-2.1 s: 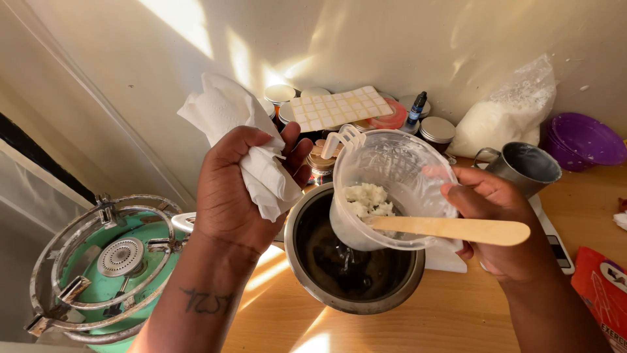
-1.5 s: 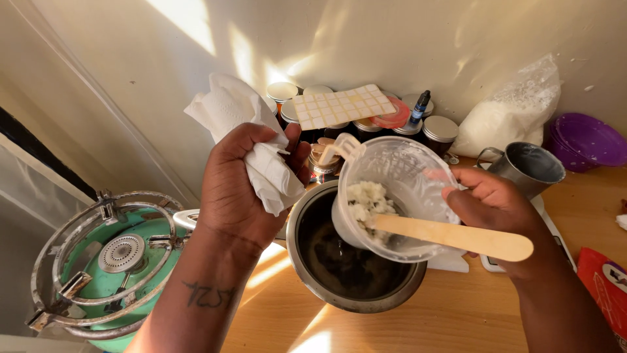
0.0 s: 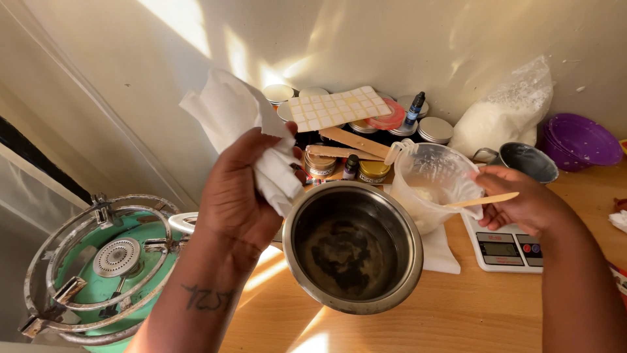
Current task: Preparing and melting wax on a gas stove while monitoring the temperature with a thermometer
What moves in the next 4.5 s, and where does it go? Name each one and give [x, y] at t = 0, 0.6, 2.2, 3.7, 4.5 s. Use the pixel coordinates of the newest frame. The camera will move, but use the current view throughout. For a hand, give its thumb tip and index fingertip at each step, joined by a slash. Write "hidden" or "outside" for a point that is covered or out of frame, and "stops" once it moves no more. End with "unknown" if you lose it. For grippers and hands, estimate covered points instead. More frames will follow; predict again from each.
white paper towel: [245, 132] [397, 196] [595, 197] [557, 210] [557, 210]
steel saucepan: [353, 247] [353, 247] [353, 247] [342, 247] [337, 253]
left hand: [280, 137]/[281, 136] [393, 209]/[401, 188] [371, 181]/[375, 171] outside/[394, 321] [296, 214]/[311, 208]
right hand: [473, 171]/[470, 190] [460, 197]/[432, 170] [568, 184]/[577, 190] [570, 166]/[544, 159] [510, 214]/[488, 202]

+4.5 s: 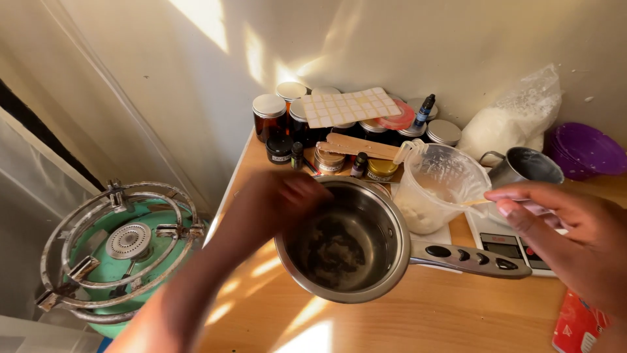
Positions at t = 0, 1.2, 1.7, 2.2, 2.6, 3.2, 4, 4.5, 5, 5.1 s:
green lighter: hidden [204, 193] [146, 226] [118, 212] [117, 213] [137, 215] [146, 204] [153, 196] [237, 352] [274, 352]
left hand: [302, 200]/[317, 195] [172, 202]/[179, 204] [123, 311]/[123, 311] [133, 291]/[112, 303] [126, 298]/[112, 302] [127, 294]/[112, 296] [129, 296]/[111, 295] [128, 293]/[110, 291] [127, 291]/[103, 290] [126, 292]/[104, 290]
right hand: [507, 205]/[487, 195] [186, 248]/[169, 213] [145, 235]/[155, 233] [104, 210]/[138, 226] [101, 209]/[142, 232] [122, 216]/[154, 224] [130, 197]/[147, 221] [152, 206]/[153, 196] outside/[236, 332] outside/[267, 338]

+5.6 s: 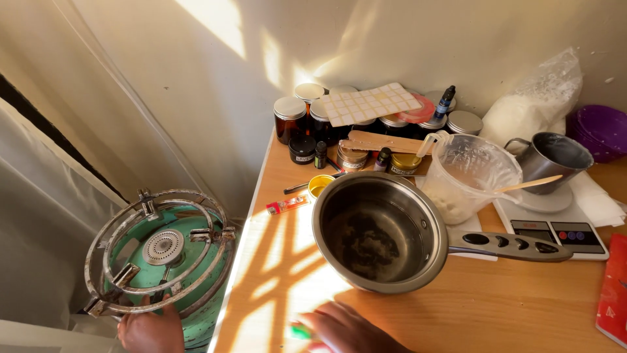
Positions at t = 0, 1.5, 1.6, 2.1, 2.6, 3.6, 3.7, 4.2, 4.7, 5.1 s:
steel saucepan: [380, 231] [380, 231] [380, 231] [380, 231] [380, 231] [379, 231] [380, 232] [375, 228] [243, 200] [149, 215]
green lighter: [300, 332] [190, 191] [184, 193] [202, 203] [280, 225] [272, 235] stops
left hand: [162, 305]/[144, 297] [165, 301]/[144, 300] [165, 299]/[142, 300] [171, 303]/[147, 298] [158, 301]/[137, 297] [314, 243]/[319, 241] [313, 244]/[321, 240] [308, 242]/[315, 224] [167, 206]/[168, 197] [78, 221]/[76, 226]
right hand: [321, 342]/[297, 315] [194, 169]/[188, 203] [191, 171]/[183, 206] [209, 195]/[212, 209] [266, 279]/[257, 232] [477, 261]/[464, 232] [487, 260]/[477, 232] [500, 263]/[509, 259] [382, 210]/[380, 204] [267, 205]/[267, 205]

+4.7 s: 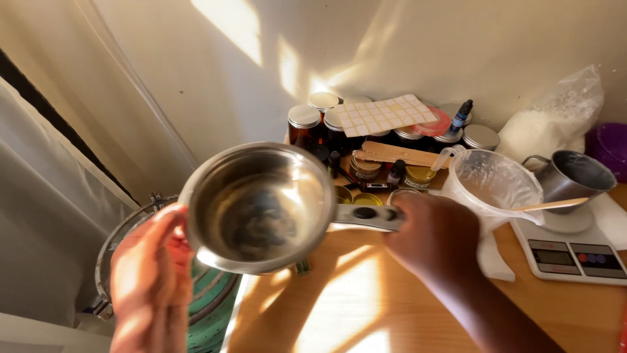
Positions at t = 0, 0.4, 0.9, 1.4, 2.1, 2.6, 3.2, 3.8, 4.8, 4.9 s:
steel saucepan: [258, 208] [163, 218] [147, 228] [147, 227] [145, 224] stops
black digital probe thermometer: [366, 185] [366, 185] [366, 185] [366, 185] [366, 185] [366, 185] [366, 185] [356, 183] [253, 95] [231, 102]
left hand: [185, 212]/[186, 203] [95, 223]/[93, 227] [80, 231]/[77, 234] [74, 226]/[80, 237] [73, 232]/[73, 230] [247, 220]/[254, 218] [270, 209]/[259, 226] [263, 198]/[267, 205] [267, 204]/[265, 210] [269, 206]/[268, 215]
right hand: [399, 225]/[397, 219] [281, 213]/[281, 213] [257, 226]/[257, 224] [256, 228]/[256, 226] [255, 233]/[255, 224] [267, 232]/[260, 222] [372, 178]/[369, 178] [367, 188]/[362, 182] [264, 96]/[273, 64] [237, 98]/[236, 80]

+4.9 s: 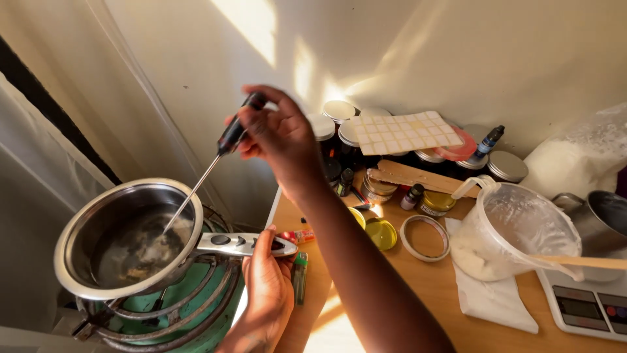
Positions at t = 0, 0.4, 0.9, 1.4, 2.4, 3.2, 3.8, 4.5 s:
black digital probe thermometer: [239, 126] [249, 152] [225, 181] [211, 191] [208, 192] [214, 187] stops
left hand: [271, 229]/[269, 239] [263, 226]/[270, 236] [264, 229]/[272, 234] [265, 229]/[272, 233] [263, 228]/[271, 232] [256, 229]/[262, 230] stops
right hand: [246, 115]/[246, 92] [256, 137]/[257, 141] [233, 173]/[222, 169] [218, 192]/[213, 179] [215, 190]/[212, 177] [217, 187]/[218, 174] stops

